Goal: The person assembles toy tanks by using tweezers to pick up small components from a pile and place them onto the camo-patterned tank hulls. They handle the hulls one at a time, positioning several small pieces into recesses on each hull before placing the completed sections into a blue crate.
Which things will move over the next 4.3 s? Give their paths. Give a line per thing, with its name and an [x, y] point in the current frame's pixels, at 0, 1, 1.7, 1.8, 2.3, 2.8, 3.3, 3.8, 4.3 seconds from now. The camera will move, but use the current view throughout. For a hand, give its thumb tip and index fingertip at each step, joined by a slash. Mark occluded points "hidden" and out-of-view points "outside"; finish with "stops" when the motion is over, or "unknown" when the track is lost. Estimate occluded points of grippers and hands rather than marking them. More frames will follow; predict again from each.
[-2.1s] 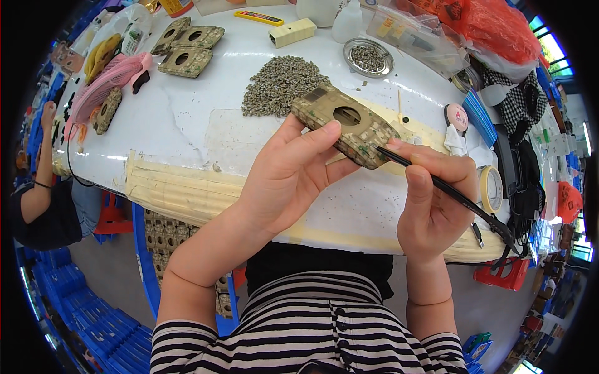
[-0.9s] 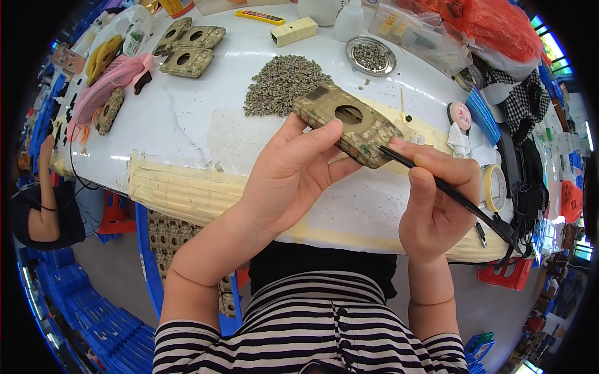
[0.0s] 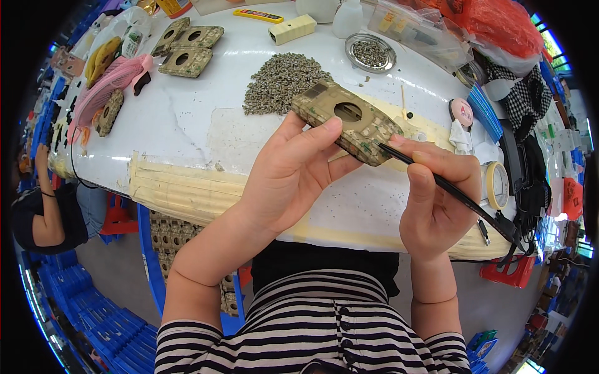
camouflage toy tank hull: [347, 122] [348, 122] [347, 120] [348, 120] [350, 123] [366, 138] [367, 138] [363, 137] [346, 122]
black tweezers: [449, 187] [451, 188] [501, 196] [491, 201] [472, 185] [462, 169] [457, 169] [493, 181] [467, 177]
small needle glue applicator: hidden hidden [429, 144] [429, 144] [445, 146] [424, 147] [419, 146] [470, 147] [432, 137]
left hand: [329, 116]/[347, 98] [329, 115]/[348, 100] [327, 116]/[345, 99] [323, 115]/[343, 98] [320, 113]/[343, 99] [330, 112]/[364, 109] [338, 116]/[363, 109] [328, 113]/[361, 107] [309, 103]/[344, 98]
right hand: [399, 167]/[414, 156] [400, 167]/[413, 156] [486, 181]/[484, 165] [472, 155]/[474, 149] [448, 151]/[460, 144] [431, 144]/[428, 140] [425, 143]/[424, 139] [478, 143]/[470, 139] [446, 152]/[459, 131]

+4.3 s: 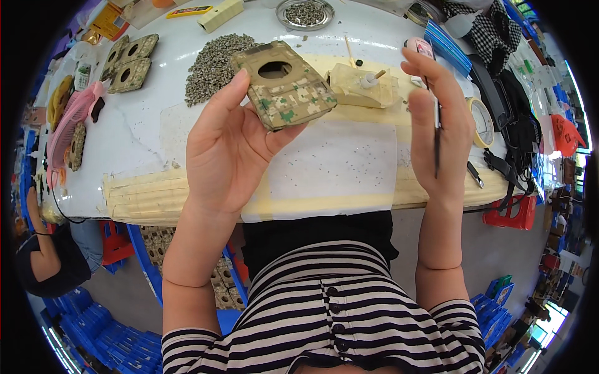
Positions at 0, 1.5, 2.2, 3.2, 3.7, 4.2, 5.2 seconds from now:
camouflage toy tank hull: [283, 84] [278, 83] [297, 90] [297, 89] [291, 86] [288, 86] [312, 107]
black tweezers: [436, 112] [419, 168] [453, 133] [422, 123] [427, 119] [423, 116] [447, 125]
left hand: [234, 76]/[278, 62] [230, 72]/[274, 62] [261, 85]/[278, 58] [272, 88]/[271, 48] [273, 90]/[256, 47] [276, 92]/[253, 48] [265, 77]/[305, 59]
right hand: [403, 88]/[414, 64] [385, 169]/[389, 166] [426, 120]/[425, 121] [375, 106]/[381, 101] [382, 100]/[385, 102] [380, 95]/[384, 100] [373, 141]/[410, 108]

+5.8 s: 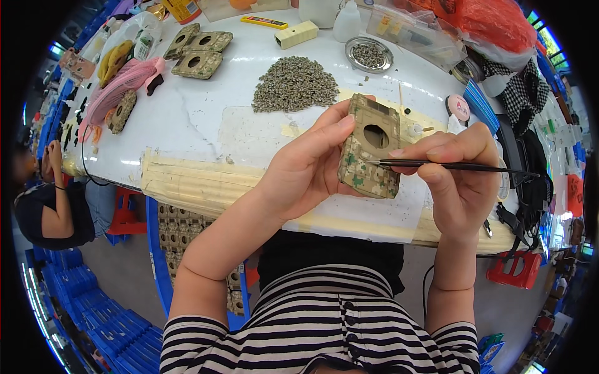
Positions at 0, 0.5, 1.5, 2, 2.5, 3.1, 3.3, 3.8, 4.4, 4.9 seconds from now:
camouflage toy tank hull: [371, 146] [370, 146] [371, 146] hidden hidden [365, 129] stops
black tweezers: [457, 165] [455, 165] [454, 162] [454, 160] [454, 160] [450, 194] [433, 202] [431, 204] stops
right hand: [415, 169]/[433, 152] [408, 170]/[428, 152] [418, 165]/[434, 150] [409, 162]/[423, 149] [408, 162]/[422, 149] [395, 186]/[436, 169] [375, 186]/[413, 173] unknown

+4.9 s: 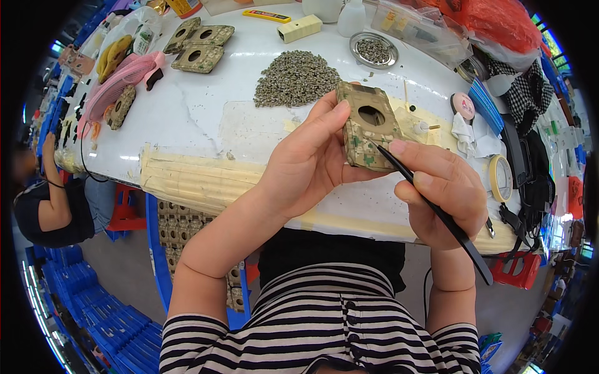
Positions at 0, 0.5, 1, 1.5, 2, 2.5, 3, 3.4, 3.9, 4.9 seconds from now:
black tweezers: [436, 206] [438, 205] [438, 204] [442, 204] [442, 204] [447, 197] [447, 196] [447, 195] [494, 160] [460, 157]
right hand: [379, 188]/[419, 177] [379, 190]/[419, 176] [383, 191]/[419, 175] [379, 191]/[422, 175] [381, 190]/[422, 175] [384, 186]/[421, 174] [383, 185]/[423, 170] [383, 182]/[423, 171] [486, 162]/[489, 137] [439, 130]/[446, 128]

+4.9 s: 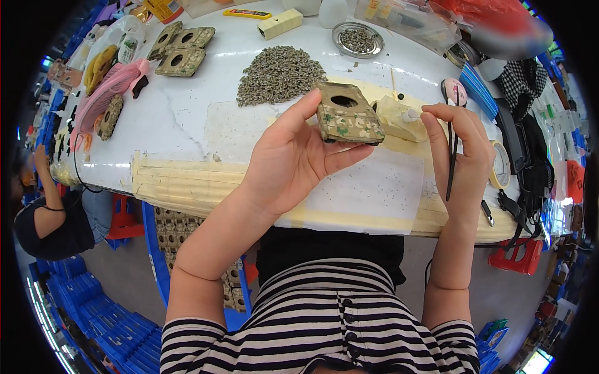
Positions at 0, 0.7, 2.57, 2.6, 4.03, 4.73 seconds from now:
camouflage toy tank hull: [347, 112] [355, 122] [345, 114] [346, 116] hidden hidden
black tweezers: [453, 145] [451, 146] [469, 176] [465, 182] [441, 201] [442, 211]
small needle glue applicator: [422, 114] [410, 125] [421, 116] stops
right hand: [428, 117]/[436, 115] [417, 119]/[416, 119] [439, 158]/[464, 123] [436, 171]/[464, 133] [415, 197]/[417, 197] [410, 209]/[418, 203]

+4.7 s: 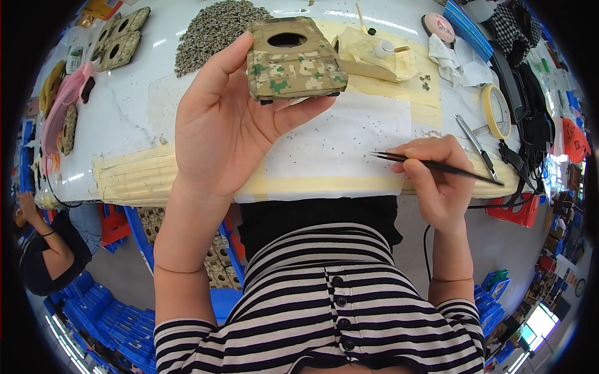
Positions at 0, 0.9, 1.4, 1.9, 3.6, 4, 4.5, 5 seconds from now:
camouflage toy tank hull: hidden [292, 58] [297, 60] [302, 63] [312, 66] [313, 66] [309, 59] [304, 59]
black tweezers: [438, 165] [420, 194] [420, 195] [490, 143] [445, 36] [443, 36] [462, 107] [419, 146]
right hand: [398, 164]/[408, 157] [383, 183]/[399, 176] [382, 183]/[399, 175] [463, 136]/[458, 125] [390, 37]/[384, 41] [389, 40]/[383, 40] [381, 91]/[406, 57] [338, 126]/[362, 89]

